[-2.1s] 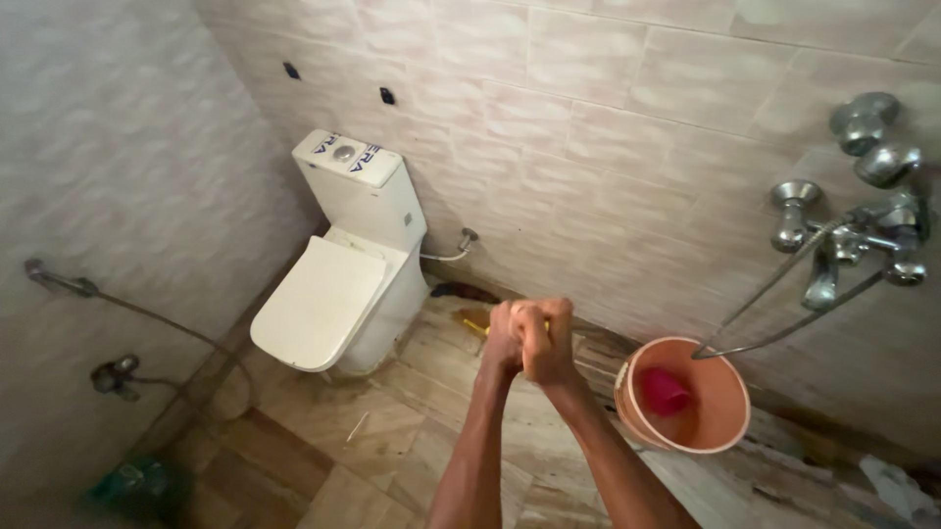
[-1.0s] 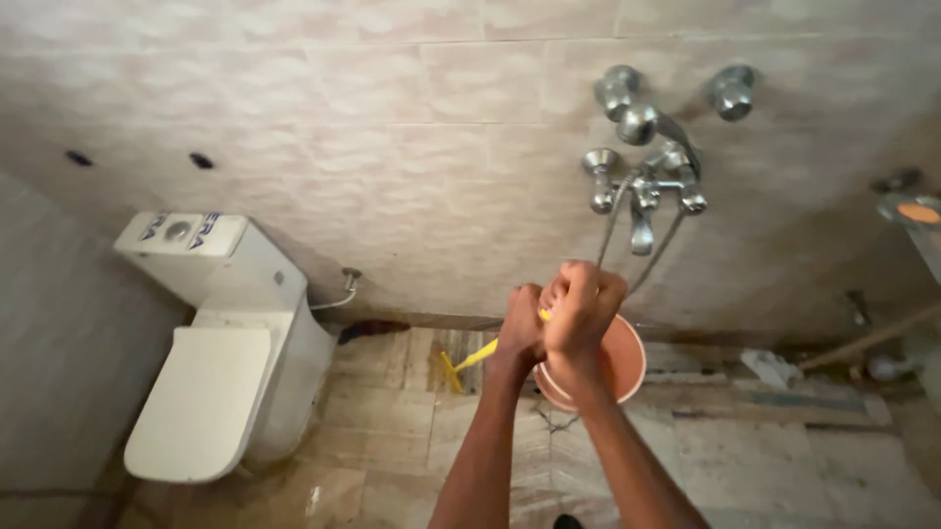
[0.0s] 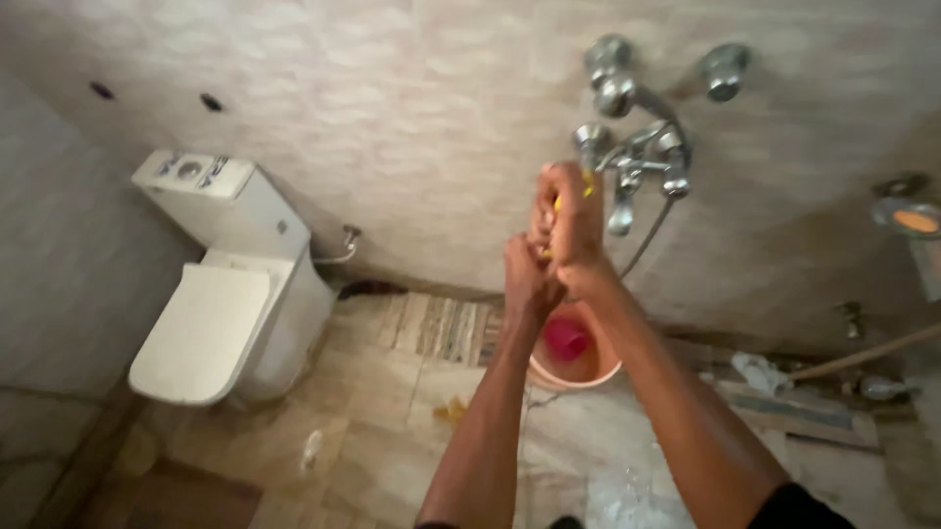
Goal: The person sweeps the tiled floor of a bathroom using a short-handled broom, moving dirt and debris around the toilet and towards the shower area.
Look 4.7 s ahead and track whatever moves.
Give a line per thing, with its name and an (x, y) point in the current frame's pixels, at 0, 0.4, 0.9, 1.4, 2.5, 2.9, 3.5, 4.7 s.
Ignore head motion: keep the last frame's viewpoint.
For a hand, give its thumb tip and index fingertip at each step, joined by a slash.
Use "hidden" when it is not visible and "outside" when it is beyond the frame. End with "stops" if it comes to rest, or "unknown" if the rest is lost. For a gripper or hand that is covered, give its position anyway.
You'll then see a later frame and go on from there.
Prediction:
yellow broom: (547, 253) (676, 227) (752, 332) (838, 316) outside outside outside outside
left hand: (555, 252)/(543, 243) (711, 222)/(692, 236) (874, 213)/(859, 208) outside outside outside outside outside
right hand: (550, 177)/(558, 226) (711, 123)/(714, 172) (907, 82)/(890, 142) outside outside outside outside outside

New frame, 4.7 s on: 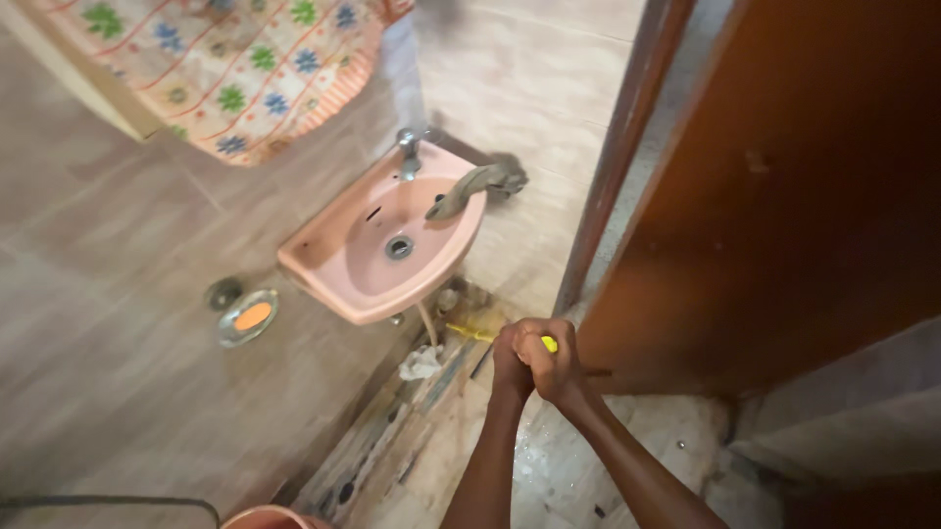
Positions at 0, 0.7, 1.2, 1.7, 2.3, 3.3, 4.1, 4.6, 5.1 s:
yellow broom: (484, 336) (455, 338) (455, 327) (451, 332) (477, 397) (480, 426) (481, 407) (496, 443) (478, 393)
left hand: (547, 336)/(541, 335) (528, 349)/(515, 338) (508, 343)/(504, 342) (514, 300)/(507, 312) (543, 375)/(538, 368) (510, 442)/(505, 457) (497, 434)/(496, 437) (491, 405)/(500, 403) (484, 379)/(495, 372)
right hand: (527, 338)/(531, 355) (486, 332)/(497, 348) (460, 342)/(467, 354) (478, 283)/(487, 323) (515, 362)/(518, 386) (480, 498)/(483, 506) (468, 468)/(477, 479) (469, 459)/(474, 468) (455, 408)/(465, 417)

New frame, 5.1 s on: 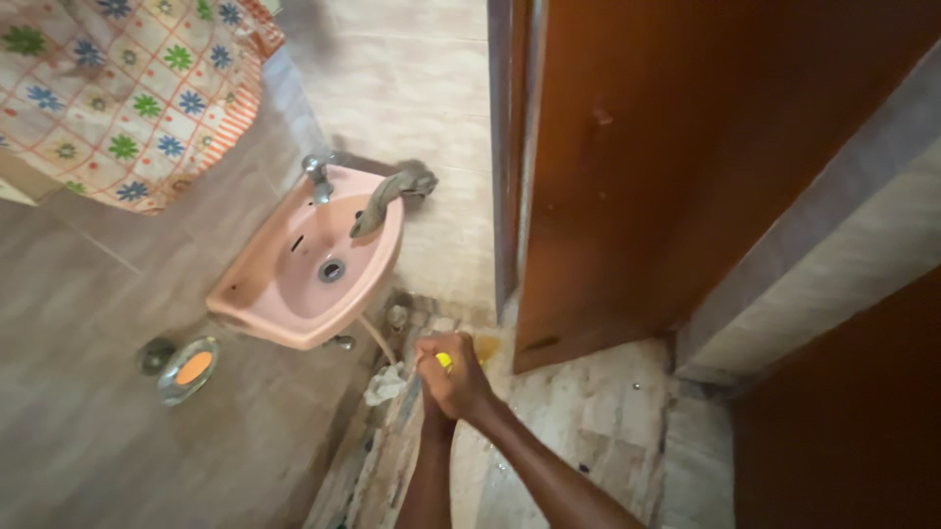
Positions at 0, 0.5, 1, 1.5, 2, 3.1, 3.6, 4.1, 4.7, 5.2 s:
yellow broom: (444, 360) (422, 307) (432, 359) (444, 277) (422, 176) (454, 248) (443, 245) (446, 215) (445, 215) (458, 213)
left hand: (446, 357)/(454, 349) (442, 325)/(430, 309) (438, 305)/(409, 280) (429, 247)/(408, 227) (443, 221)/(419, 215) (432, 173)/(412, 163) (423, 173)/(420, 179) (416, 162)/(387, 145) (415, 174)/(392, 159) (429, 173)/(406, 159)
right hand: (428, 359)/(438, 367) (392, 290)/(401, 307) (381, 275)/(379, 276) (385, 221)/(378, 216) (434, 141)/(428, 162) (373, 115)/(396, 146) (380, 106)/(393, 137) (363, 125)/(386, 147) (379, 131)/(390, 151) (391, 129)/(406, 152)

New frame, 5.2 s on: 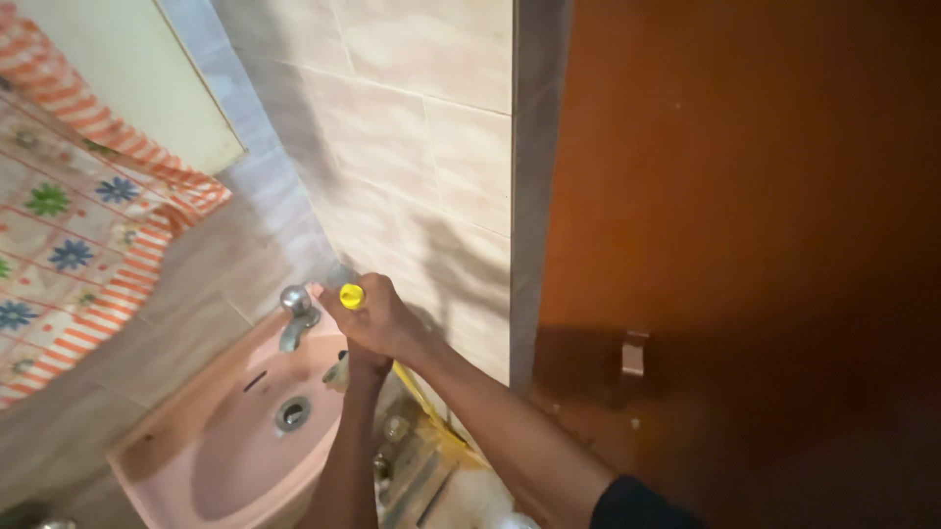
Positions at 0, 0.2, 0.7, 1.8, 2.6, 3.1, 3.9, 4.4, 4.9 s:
yellow broom: (410, 384) (408, 372) (427, 336) (431, 322) (422, 338) (423, 380) (428, 357) outside outside
left hand: (394, 309)/(370, 285) (394, 297)/(384, 283) (407, 276)/(382, 257) (399, 282)/(372, 264) (399, 283)/(375, 271) (382, 304)/(378, 294) (446, 348)/(427, 330) (440, 448)/(425, 421) outside/(401, 524)
right hand: (312, 290)/(340, 310) (323, 284)/(346, 306) (343, 262)/(360, 276) (346, 261)/(360, 274) (346, 265)/(363, 282) (365, 276)/(383, 311) (396, 368)/(408, 391) (356, 471)/(374, 501) outside

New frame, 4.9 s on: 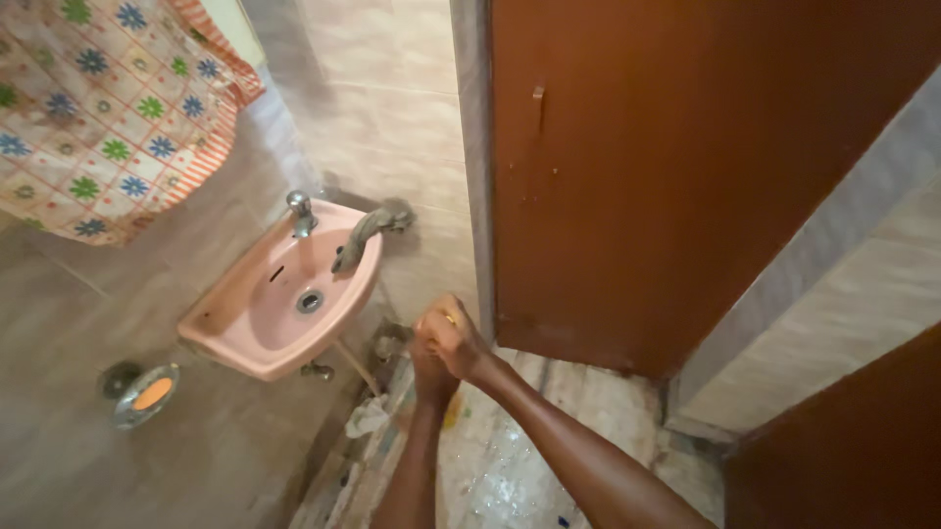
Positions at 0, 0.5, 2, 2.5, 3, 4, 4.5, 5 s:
yellow broom: (451, 407) (415, 419) (445, 382) (454, 400) (460, 378) (456, 387) (458, 379) (456, 399)
left hand: (461, 330)/(449, 320) (472, 310)/(461, 302) (487, 397)/(474, 412) (492, 433)/(492, 436) (492, 397)/(485, 402) (485, 410)/(483, 415) (463, 406)/(458, 408) (462, 434)/(457, 431)
right hand: (429, 321)/(441, 337) (439, 289)/(450, 315) (472, 412)/(481, 432) (489, 432)/(494, 460) (473, 390)/(480, 409) (482, 420)/(486, 438) (439, 408)/(442, 407) (444, 430)/(457, 447)

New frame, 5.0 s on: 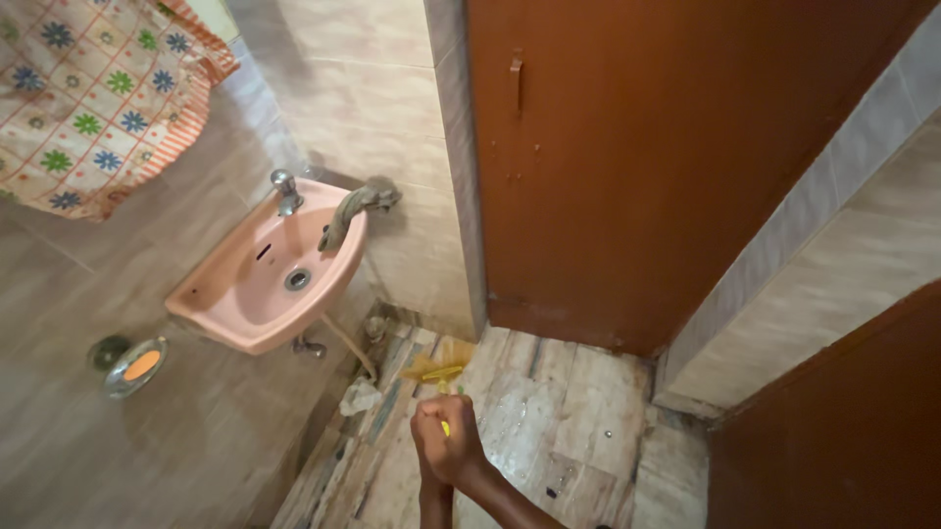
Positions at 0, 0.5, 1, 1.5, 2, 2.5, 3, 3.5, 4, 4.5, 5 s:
yellow broom: (443, 386) (439, 392) (444, 385) (460, 385) (462, 380) (454, 377) (458, 381) (447, 385) (453, 385) (439, 383) (441, 390)
left hand: (449, 423)/(444, 420) (442, 433)/(439, 425) (442, 434)/(441, 421) (448, 423)/(449, 407) (452, 424)/(451, 408) (459, 418)/(457, 410) (460, 403)/(458, 402) (464, 417)/(458, 424) (454, 421)/(460, 416) (451, 425)/(452, 409) (458, 419)/(462, 415)
right hand: (423, 415)/(435, 432) (376, 443)/(386, 441) (404, 420)/(408, 420) (401, 400)/(410, 418) (402, 423)/(404, 422) (427, 425)/(426, 424) (426, 400)/(431, 405) (431, 439)/(439, 445) (422, 422)/(426, 425) (439, 436)/(436, 438) (438, 450)/(442, 454)

